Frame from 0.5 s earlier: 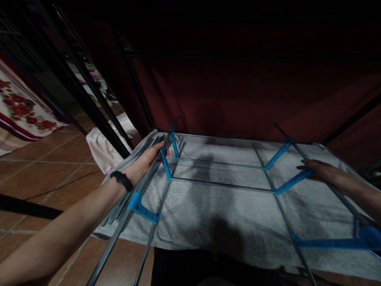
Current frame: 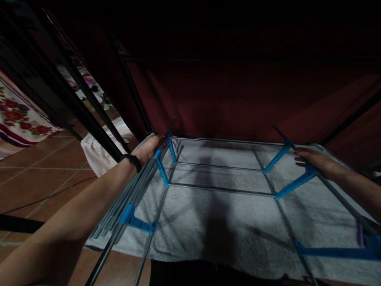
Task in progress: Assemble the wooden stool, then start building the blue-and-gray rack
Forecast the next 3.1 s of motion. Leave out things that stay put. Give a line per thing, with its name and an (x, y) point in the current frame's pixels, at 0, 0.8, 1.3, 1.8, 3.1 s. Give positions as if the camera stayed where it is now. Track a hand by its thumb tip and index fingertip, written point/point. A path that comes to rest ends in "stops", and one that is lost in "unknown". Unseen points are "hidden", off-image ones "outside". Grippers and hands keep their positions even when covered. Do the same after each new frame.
left hand: (168, 136)/(169, 136) (169, 137)/(170, 134) (169, 136)/(171, 133) (166, 137)/(168, 138) (168, 144)/(171, 147)
right hand: (295, 154)/(293, 151) (291, 152)/(288, 142) (292, 152)/(288, 143) (298, 153)/(295, 153) (308, 167)/(304, 167)

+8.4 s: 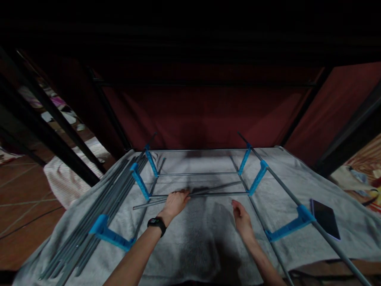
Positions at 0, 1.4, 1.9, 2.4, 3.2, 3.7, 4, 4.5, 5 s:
gray metal rod: (176, 199) (192, 176) (191, 173) (193, 175) (198, 185) (199, 200) (207, 210) (208, 214) (208, 214)
left hand: (188, 197)/(189, 196) (192, 178)/(195, 174) (191, 175)/(194, 171) (192, 176)/(194, 174) (194, 188)/(198, 185) (188, 203)/(193, 199) (192, 216)/(199, 212) (194, 218)/(199, 215) (194, 222)/(200, 214)
right hand: (233, 209)/(231, 202) (246, 165)/(250, 157) (246, 164)/(248, 157) (245, 164)/(248, 157) (219, 187)/(214, 181) (216, 200)/(211, 197) (222, 214)/(218, 209) (222, 219)/(219, 212) (222, 219)/(218, 212)

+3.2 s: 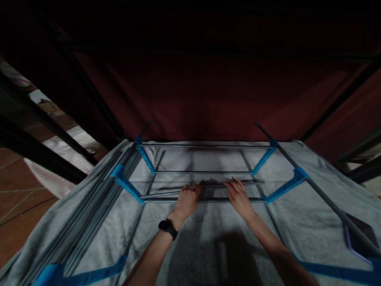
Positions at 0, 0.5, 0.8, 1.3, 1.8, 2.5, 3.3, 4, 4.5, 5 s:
gray metal rod: (204, 188) (204, 208) (213, 221) (214, 225) (215, 226) (224, 237) (215, 250) (217, 252) (217, 253) (214, 254)
left hand: (198, 193)/(203, 189) (190, 212)/(197, 207) (195, 229)/(204, 223) (198, 231)/(204, 227) (197, 235)/(204, 224) outside/(135, 285) (116, 283)/(120, 276) stops
right hand: (230, 192)/(223, 184) (226, 210)/(218, 204) (232, 227)/(226, 218) (232, 232)/(228, 222) (232, 233)/(227, 223) (239, 248)/(234, 235) (236, 259)/(228, 248) (238, 262)/(229, 252) (238, 265)/(229, 254) (235, 263)/(228, 253)

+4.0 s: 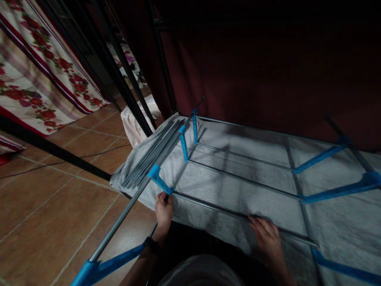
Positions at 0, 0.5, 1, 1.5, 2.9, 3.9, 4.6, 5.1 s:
gray metal rod: (237, 215) (237, 216) (233, 215) (223, 210) (216, 206) (218, 209) (215, 211) (213, 209)
right hand: (255, 229)/(248, 220) (254, 230)/(247, 221) (252, 228)/(247, 219) (251, 224)/(247, 214) (327, 260)/(320, 253) (328, 259)/(322, 251) (328, 261)/(322, 251) (331, 268)/(320, 252)

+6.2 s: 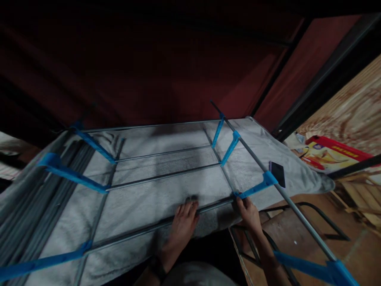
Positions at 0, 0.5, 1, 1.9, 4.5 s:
blue-and-gray rack frame: (170, 176) (176, 174) (179, 174) (174, 177) (170, 175)
left hand: (197, 215)/(199, 204) (164, 231)/(165, 226) (159, 235)/(162, 228) (79, 263)/(77, 254) (91, 252)/(89, 259)

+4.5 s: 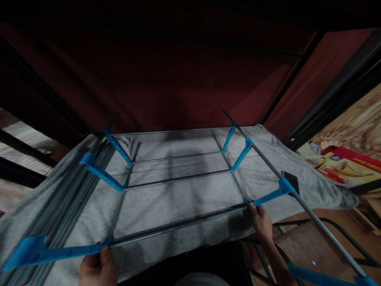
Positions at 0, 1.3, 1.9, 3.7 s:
left hand: (108, 250)/(105, 256) (108, 241)/(107, 239) stops

